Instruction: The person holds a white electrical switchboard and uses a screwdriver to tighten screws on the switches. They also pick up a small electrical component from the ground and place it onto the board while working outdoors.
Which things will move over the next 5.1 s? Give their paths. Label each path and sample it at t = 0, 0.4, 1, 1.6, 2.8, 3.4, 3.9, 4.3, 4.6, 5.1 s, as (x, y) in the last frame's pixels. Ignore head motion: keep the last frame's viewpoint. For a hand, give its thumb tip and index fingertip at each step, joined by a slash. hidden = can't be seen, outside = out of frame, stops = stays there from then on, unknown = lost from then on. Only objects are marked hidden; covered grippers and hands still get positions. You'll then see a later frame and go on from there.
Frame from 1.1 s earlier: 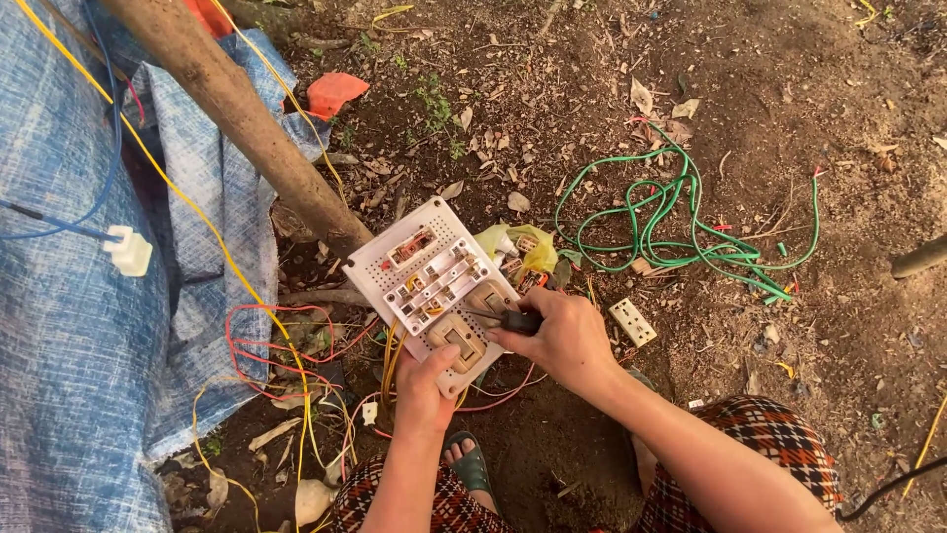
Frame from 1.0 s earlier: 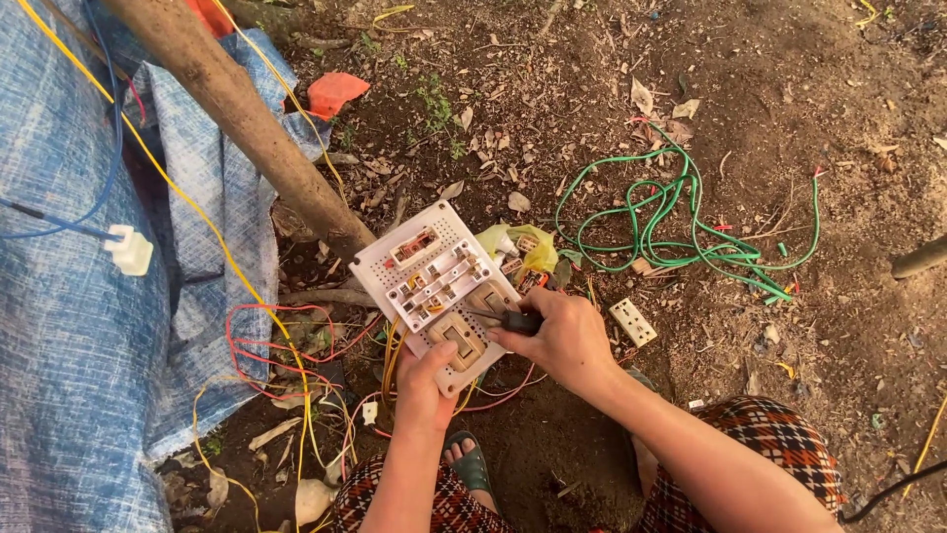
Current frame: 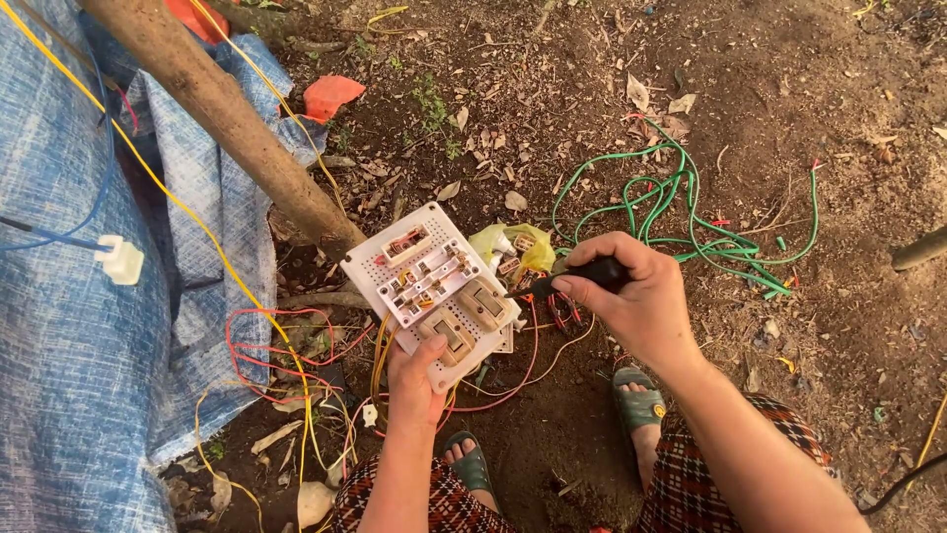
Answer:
white electrical switchboard: (432, 295) (437, 295) (437, 295) (449, 298) (470, 307) (474, 309) (477, 309) (483, 305) (478, 300) (500, 291)
black-handled screwdriver: (570, 280) (570, 281) (566, 283) (549, 284) (532, 298) (527, 307) (532, 305) (541, 301) (551, 296) (557, 272)
left hand: (444, 337)/(421, 305) (457, 340)/(433, 306) (456, 343)/(431, 311) (457, 340)/(437, 309) (451, 335)/(450, 307) (457, 335)/(457, 310) (458, 336)/(461, 311) (458, 336)/(461, 312) (448, 319)/(458, 301) (461, 293)/(480, 284)
right hand: (556, 287)/(570, 268) (553, 285)/(569, 270) (553, 286)/(575, 256) (549, 295)/(560, 251) (525, 310)/(523, 303) (528, 314)/(507, 291) (537, 313)/(510, 282) (542, 310)/(518, 284) (531, 327)/(511, 269) (531, 306)/(530, 256)

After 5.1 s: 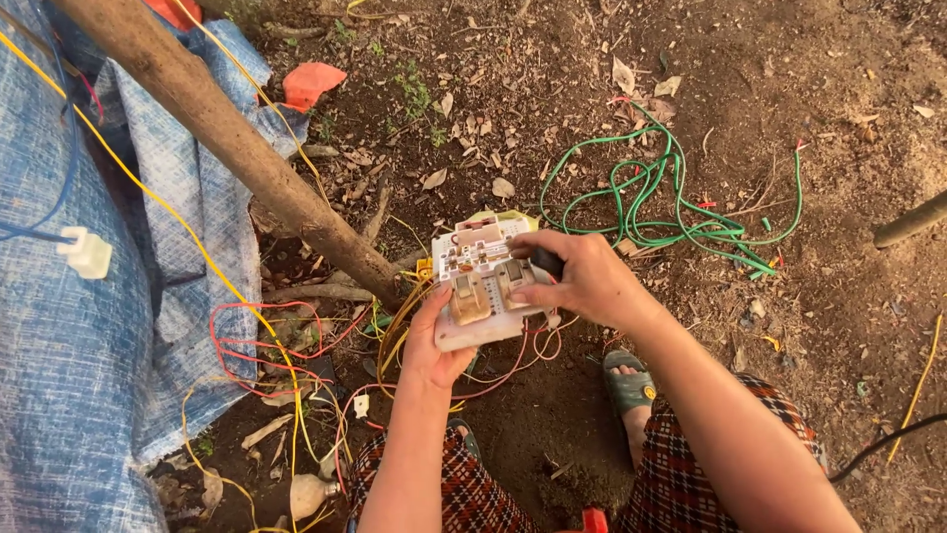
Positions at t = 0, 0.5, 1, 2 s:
white electrical switchboard: (488, 281) (496, 264) (492, 266) (484, 260)
black-handled screwdriver: (545, 261) (555, 237) (550, 228) (541, 225)
left hand: (448, 285)/(468, 275) (456, 262)/(477, 260) (453, 258)/(475, 257) (447, 253)/(467, 253)
right hand: (520, 296)/(517, 245) (526, 267)/(531, 232) (518, 263)/(528, 228) (506, 255)/(525, 227)

